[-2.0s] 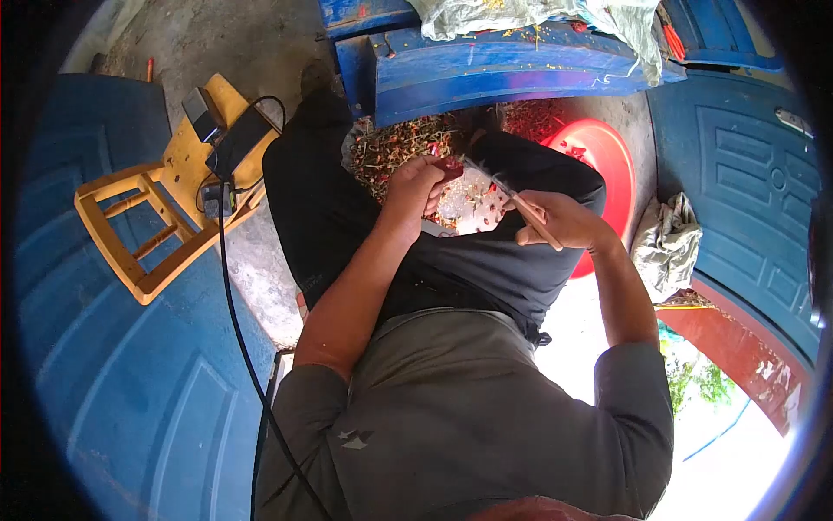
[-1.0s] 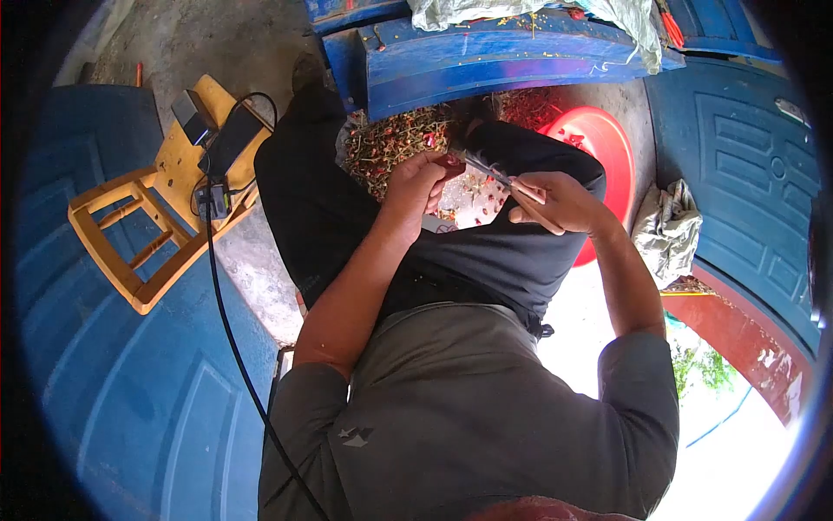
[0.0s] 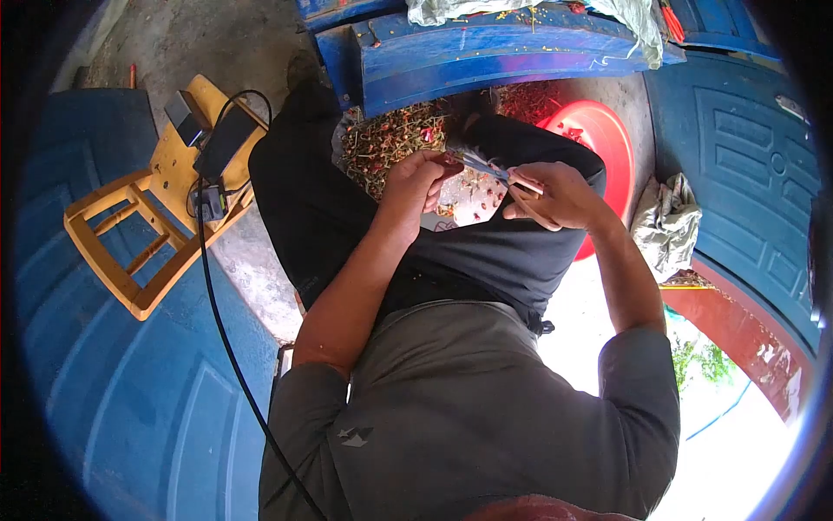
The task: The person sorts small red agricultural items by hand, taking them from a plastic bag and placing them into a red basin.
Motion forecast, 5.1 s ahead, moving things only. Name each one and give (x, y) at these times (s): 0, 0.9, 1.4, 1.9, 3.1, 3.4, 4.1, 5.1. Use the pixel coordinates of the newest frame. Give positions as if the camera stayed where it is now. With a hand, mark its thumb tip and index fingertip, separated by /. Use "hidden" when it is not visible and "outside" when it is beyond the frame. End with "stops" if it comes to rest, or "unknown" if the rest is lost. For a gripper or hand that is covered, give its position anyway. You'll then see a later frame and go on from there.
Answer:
pink-handled scissors: (510, 182) (508, 189) (495, 193) (600, 95) (613, 7) stops
white woven sack: (527, 10) (527, 10) (527, 10) (527, 10) (527, 10) (527, 10) outside outside
left hand: (441, 168)/(451, 164) (441, 168)/(450, 167) (443, 169)/(451, 167) (447, 171)/(457, 169) (457, 182)/(463, 181) (448, 176)/(453, 175) (425, 165)/(431, 164) (441, 176)/(447, 172)
right hand: (511, 211)/(516, 183) (510, 204)/(516, 194) (490, 202)/(491, 193) (587, 97)/(591, 101) (648, 164)/(658, 156) outside outside outside

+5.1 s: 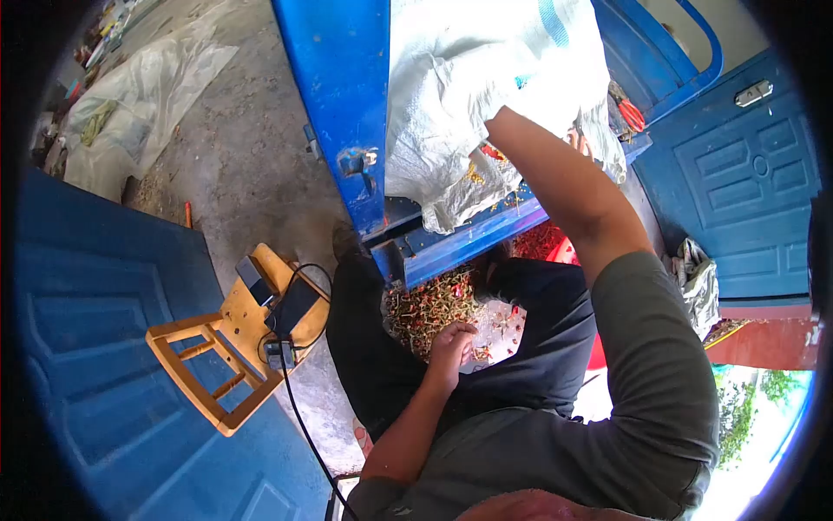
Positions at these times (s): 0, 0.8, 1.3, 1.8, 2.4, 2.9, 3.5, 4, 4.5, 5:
white woven sack: (488, 91) (499, 108) (505, 147) stops
dried red chili pepper: hidden hidden (504, 186) (532, 221) (471, 364) hidden hidden (462, 357) (467, 352) (467, 332)
left hand: (470, 337)/(474, 334) (461, 349)/(465, 345) (462, 351)/(465, 347) (463, 347)/(466, 345) (467, 344)/(471, 341) (434, 329)/(450, 328) (452, 326)/(467, 326) (461, 333)/(473, 339) stops
right hand: (433, 110)/(435, 94) (495, 139)/(487, 106) (504, 194)/(512, 188) (533, 229)/(535, 209) (489, 370)/(477, 363) (461, 364)/(458, 353) (461, 335)/(462, 324) (465, 340)/(460, 332) (473, 330)/(469, 328) (472, 316)/(471, 322)

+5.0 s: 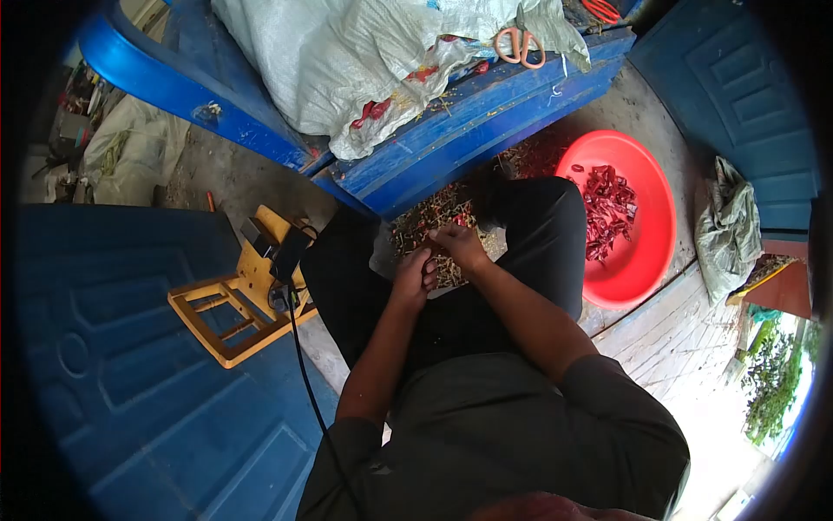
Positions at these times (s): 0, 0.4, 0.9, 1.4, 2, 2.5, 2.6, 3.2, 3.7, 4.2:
dried red chili pepper: hidden hidden hidden hidden hidden hidden hidden (362, 115) (441, 227) (420, 283)
right hand: (432, 232)/(434, 240) (456, 217)/(458, 221) (471, 244)/(476, 232) (430, 255)/(432, 245) (568, 168)/(574, 150) (362, 132)/(367, 119) (361, 128)/(362, 120) (364, 130)/(358, 106) (450, 216)/(446, 204) (423, 277)/(414, 269)

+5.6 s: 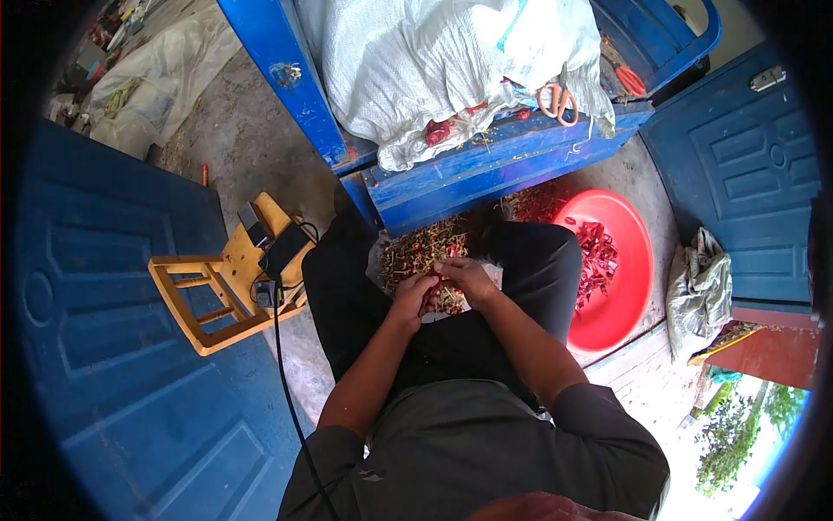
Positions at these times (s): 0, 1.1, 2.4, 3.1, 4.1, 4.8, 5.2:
dried red chili pepper: (431, 292) (440, 263) (620, 245) hidden hidden hidden hidden
dried red chili pepper: (437, 134) (437, 134) (437, 134) (438, 140) (429, 288) (439, 277) (447, 267)
right hand: (439, 264)/(435, 268) (483, 237)/(476, 243) (634, 252)/(645, 242) (432, 148)/(427, 137) (432, 277)/(435, 276) (447, 257)/(447, 266) (456, 245)/(452, 255)

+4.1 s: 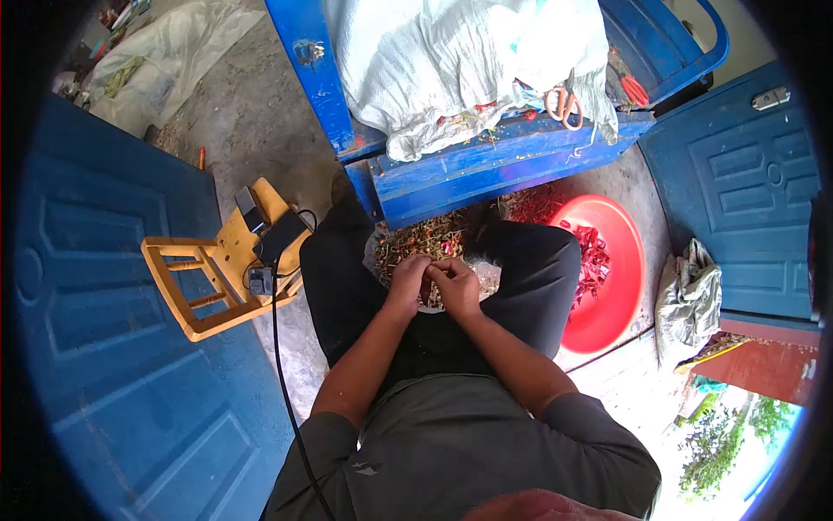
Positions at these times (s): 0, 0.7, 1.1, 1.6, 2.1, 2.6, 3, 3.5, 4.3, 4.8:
white woven sack: (469, 63) (469, 63) (469, 63) (469, 63) (469, 63) (451, 81) stops
dried red chili pepper: (427, 281) (438, 271) (446, 262) (436, 277) (566, 240) hidden hidden hidden hidden hidden
dried red chili pepper: hidden hidden hidden hidden hidden hidden (439, 103) (443, 110) (455, 129) (454, 143)
left hand: (425, 258)/(433, 259) (432, 257)/(438, 265) (438, 257)/(444, 265) (434, 261)/(441, 269) (439, 266)/(446, 275) (428, 271)/(433, 280) (425, 266)/(431, 275) (425, 268)/(431, 276) (431, 267)/(437, 276) (434, 266)/(439, 276)
right hand: (432, 270)/(434, 269) (448, 251)/(447, 259) (456, 239)/(452, 249) (447, 272)/(444, 252) (579, 239)/(586, 228) (462, 121)/(462, 101) (440, 74)/(432, 63) (451, 117)/(460, 108) (469, 149)/(475, 135) (467, 152)/(475, 143)

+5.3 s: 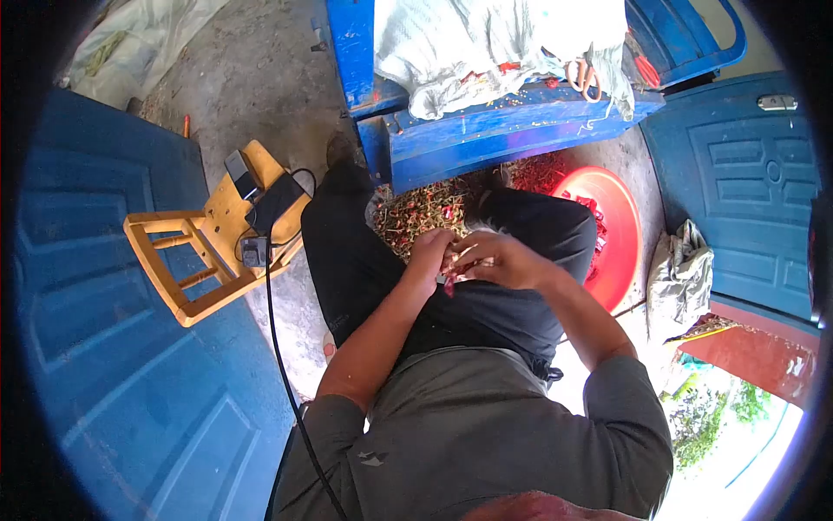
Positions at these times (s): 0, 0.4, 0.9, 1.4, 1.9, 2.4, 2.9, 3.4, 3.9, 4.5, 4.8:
dried red chili pepper: (450, 280) (443, 260) (450, 237) (455, 234) (454, 226) (459, 228) (465, 228) (452, 227) (558, 206) hidden hidden
right hand: (472, 276)/(460, 266) (450, 268)/(441, 258) (456, 231)/(455, 225) (476, 238)/(474, 227) (460, 217)/(456, 220) (469, 214)/(463, 224) (474, 214)/(472, 222) (479, 239)/(481, 219) (579, 206)/(581, 197) (486, 33)/(498, 25) (462, 12)/(471, 15)

